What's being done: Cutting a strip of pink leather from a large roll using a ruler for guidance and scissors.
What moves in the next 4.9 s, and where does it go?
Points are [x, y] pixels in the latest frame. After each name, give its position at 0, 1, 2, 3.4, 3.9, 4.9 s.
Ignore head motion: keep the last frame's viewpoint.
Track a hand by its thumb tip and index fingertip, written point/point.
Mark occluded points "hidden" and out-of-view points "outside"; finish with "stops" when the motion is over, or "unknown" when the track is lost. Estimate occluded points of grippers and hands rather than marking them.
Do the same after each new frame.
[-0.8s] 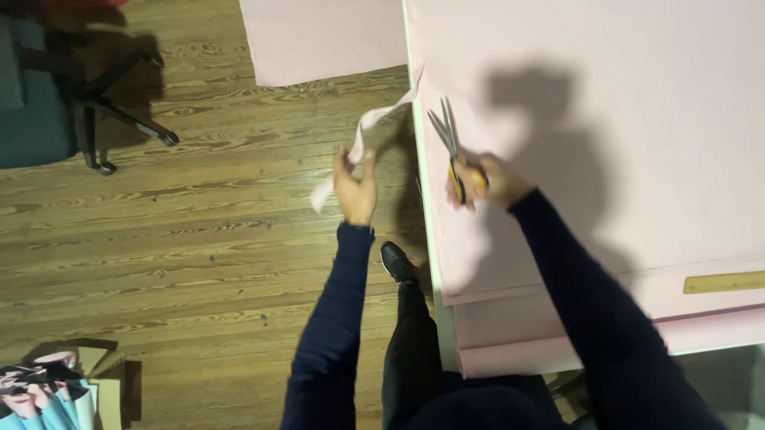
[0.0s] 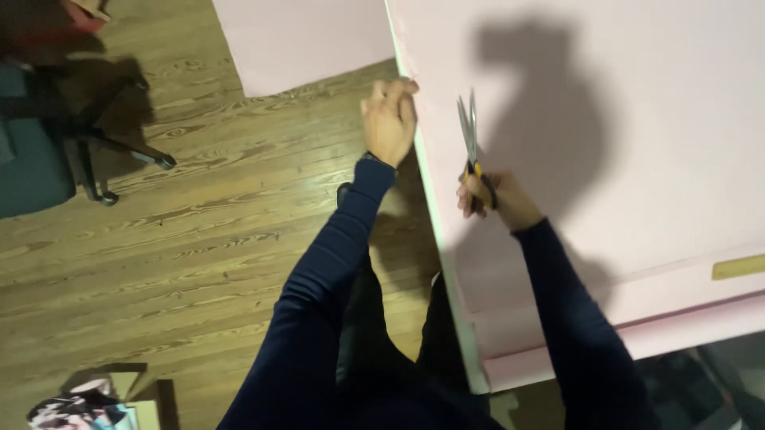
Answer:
scissors with yellow and black handles: [473, 160] [437, 108] [429, 96] [416, 20] outside outside
thin pink leather strip: hidden [409, 91] [408, 86] [398, 77] [396, 70] [372, 62]
left hand: [405, 94]/[413, 87] [430, 108]/[410, 89] [426, 107]/[409, 93] [427, 105]/[400, 100] [430, 103]/[400, 100] [402, 112]/[376, 106]
right hand: [468, 179]/[464, 190] [430, 124]/[431, 144] [424, 112]/[426, 134] [410, 32]/[418, 65] outside/[411, 13] outside

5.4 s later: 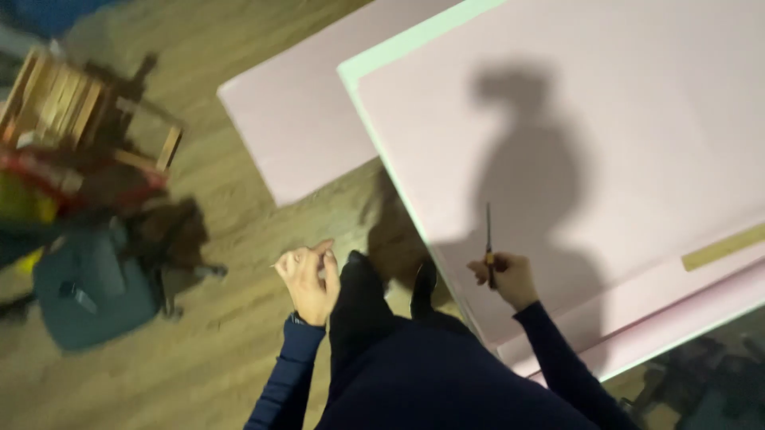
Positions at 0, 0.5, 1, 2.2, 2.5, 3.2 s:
scissors with yellow and black handles: [489, 251] [433, 246] [415, 165] outside outside outside
thin pink leather strip: [385, 180] [412, 189] [382, 132] outside outside outside
left hand: [329, 254]/[331, 245] [392, 231]/[406, 230] [360, 109]/[378, 99] outside outside outside
right hand: [475, 264]/[477, 268] [393, 245]/[410, 228] [380, 156]/[384, 152] outside outside outside

